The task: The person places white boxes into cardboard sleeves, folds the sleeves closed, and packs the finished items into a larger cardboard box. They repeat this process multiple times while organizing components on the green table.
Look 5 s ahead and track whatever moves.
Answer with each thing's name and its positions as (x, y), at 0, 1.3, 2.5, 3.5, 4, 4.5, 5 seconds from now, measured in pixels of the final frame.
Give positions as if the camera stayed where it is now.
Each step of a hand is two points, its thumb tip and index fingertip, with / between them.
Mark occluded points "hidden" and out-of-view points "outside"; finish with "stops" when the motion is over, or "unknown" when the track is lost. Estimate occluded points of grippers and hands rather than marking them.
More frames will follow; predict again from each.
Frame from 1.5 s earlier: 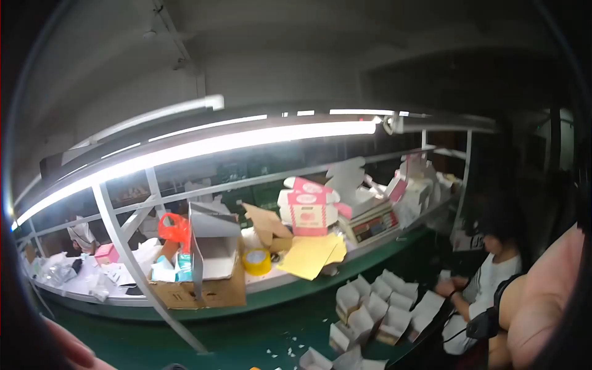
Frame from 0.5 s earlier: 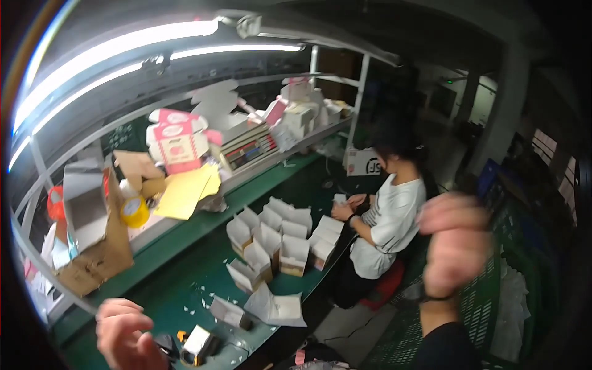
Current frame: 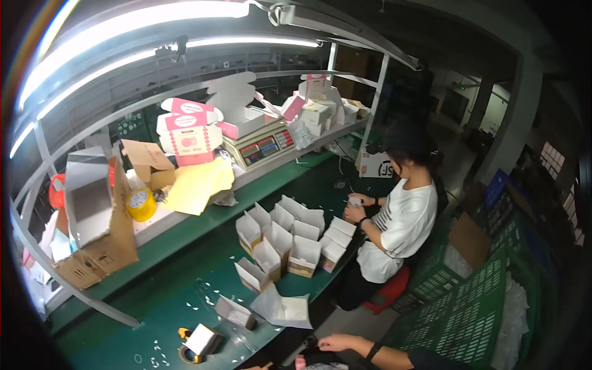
white item in translucent plastic bag: (285, 308) (285, 308) (288, 303) (291, 301) (283, 296) (286, 302) (297, 321)
left hand: (264, 368)/outside (253, 320)/(247, 319) (290, 317)/(271, 310) (279, 309)/(271, 300) (269, 302)/(264, 305) (288, 314)/(276, 302) (294, 322)/(284, 318)
right hand: (321, 350)/(320, 347) (323, 321)/(320, 319) (295, 287)/(293, 291) (298, 294)/(291, 288) (287, 291)/(286, 289) (294, 291)/(293, 276) (304, 316)/(297, 306)

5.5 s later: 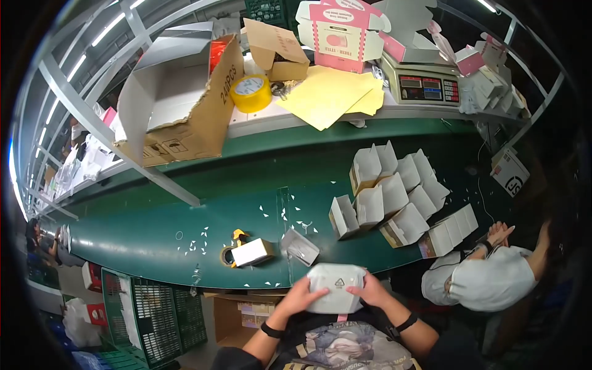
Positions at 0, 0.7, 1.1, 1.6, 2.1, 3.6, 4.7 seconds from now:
white item in translucent plastic bag: (335, 288) (291, 262) (300, 256) (304, 249) (311, 253) (305, 249) (308, 249)
left hand: (327, 285)/(324, 275) (286, 259)/(291, 237) (294, 241)/(295, 243) (289, 236)/(288, 240) (292, 262)/(305, 244) (296, 252)/(292, 249) (292, 250)/(287, 245)
right hand: (349, 283)/(349, 272) (307, 253)/(306, 248) (315, 247)/(318, 242) (314, 240)/(311, 238) (316, 237)/(313, 241) (298, 266)/(300, 249) (305, 271)/(304, 258)

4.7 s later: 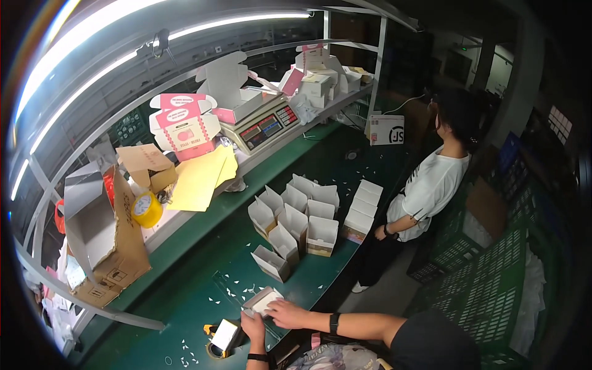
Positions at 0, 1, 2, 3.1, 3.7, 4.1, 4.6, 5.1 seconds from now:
small cardboard box with white lid: (262, 302) (280, 300) (289, 296) (288, 297) (293, 294) (292, 297) stops
white item in translucent plastic bag: (265, 303) (282, 302) (290, 296) (290, 298) (294, 294) (293, 297) stops
left hand: (255, 313)/(249, 312) (270, 313)/(259, 312) (290, 312)/(275, 310) (266, 299)/(274, 298) (270, 300)/(277, 299) (272, 305)/(276, 302) stops
right hand: (276, 320)/(266, 311) (297, 312)/(287, 294) (314, 289)/(307, 281) (283, 290)/(276, 289) (285, 291)/(280, 291) stops

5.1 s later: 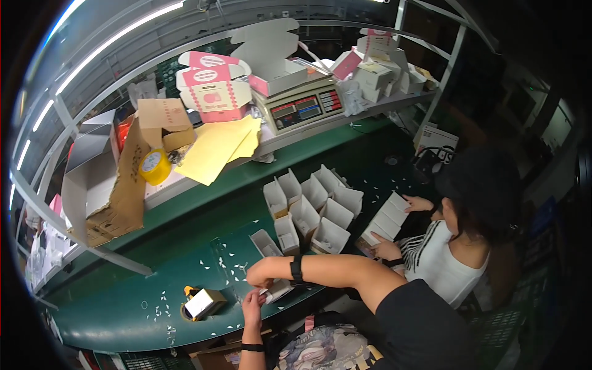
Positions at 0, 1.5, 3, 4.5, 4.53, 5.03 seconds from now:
left hand: (257, 291)/(261, 288) (249, 284)/(257, 286) (273, 300)/(268, 289) (262, 278)/(258, 280) (259, 274)/(256, 279) (263, 273)/(262, 280)
right hand: (272, 284)/(269, 283) (277, 264)/(273, 270) (286, 292)/(277, 282) (277, 294)/(271, 280) (276, 294)/(269, 280) (274, 299)/(270, 279)

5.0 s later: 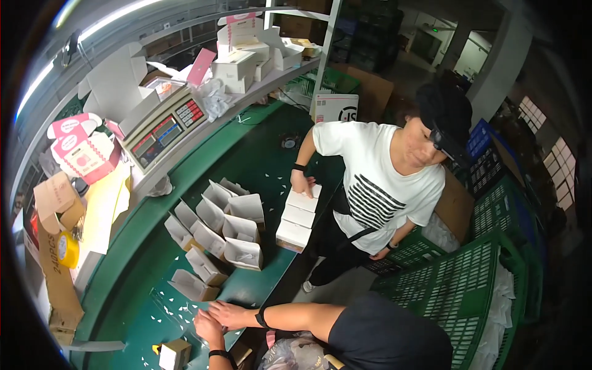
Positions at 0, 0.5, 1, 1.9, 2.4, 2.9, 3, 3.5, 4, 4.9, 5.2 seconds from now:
small cardboard box with white lid: (221, 324) (222, 324) (228, 321) (229, 316) (229, 315) (228, 316) (229, 315) (227, 315) (230, 312) (225, 319) (216, 321)
left hand: (203, 309)/(207, 315) (204, 308)/(210, 315) (210, 310)/(209, 310) (235, 329)/(218, 317) (237, 331)/(218, 317) (234, 329)/(218, 317) (236, 331)/(219, 318) (232, 327)/(215, 316) (231, 319)/(217, 308) (217, 327)/(209, 319) (239, 332)/(231, 325)
right hand: (228, 329)/(212, 313) (227, 329)/(211, 311) (227, 324)/(218, 313) (234, 319)/(241, 325) (236, 319)/(245, 324) (235, 318)/(246, 324) (236, 318)/(247, 324) (243, 312)/(244, 310) (242, 318)/(239, 318) (241, 322)/(242, 319) (232, 331)/(223, 325)

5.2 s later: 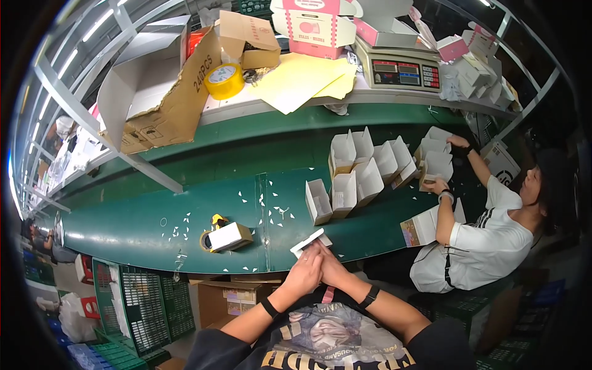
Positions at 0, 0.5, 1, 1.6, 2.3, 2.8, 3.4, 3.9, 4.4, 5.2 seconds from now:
small cardboard box with white lid: (311, 243) (313, 248) (306, 244) (303, 242) (306, 239) (308, 239) (307, 239) (304, 238) (297, 241) (288, 248)
white item in translucent plastic bag: (312, 251) (313, 252) (308, 249) (303, 248) (307, 242) (308, 243) (307, 239) (304, 239) (301, 242) (382, 256)
left hand: (322, 268)/(323, 258) (298, 261)/(295, 261) (298, 259)/(291, 256) (293, 254)/(288, 250) (290, 238)/(290, 239) (290, 239)/(289, 243) (300, 249)/(295, 237) (300, 253)/(299, 231) (290, 251)/(275, 228) (273, 256)/(266, 234)
right hand: (312, 262)/(310, 251) (328, 246)/(327, 240) (320, 242)/(319, 242) (322, 241)/(321, 239) (326, 233)/(327, 233) (321, 239)/(324, 239) (325, 234)/(324, 234) (315, 251)/(320, 233) (314, 253)/(311, 234) (401, 265)/(396, 247)

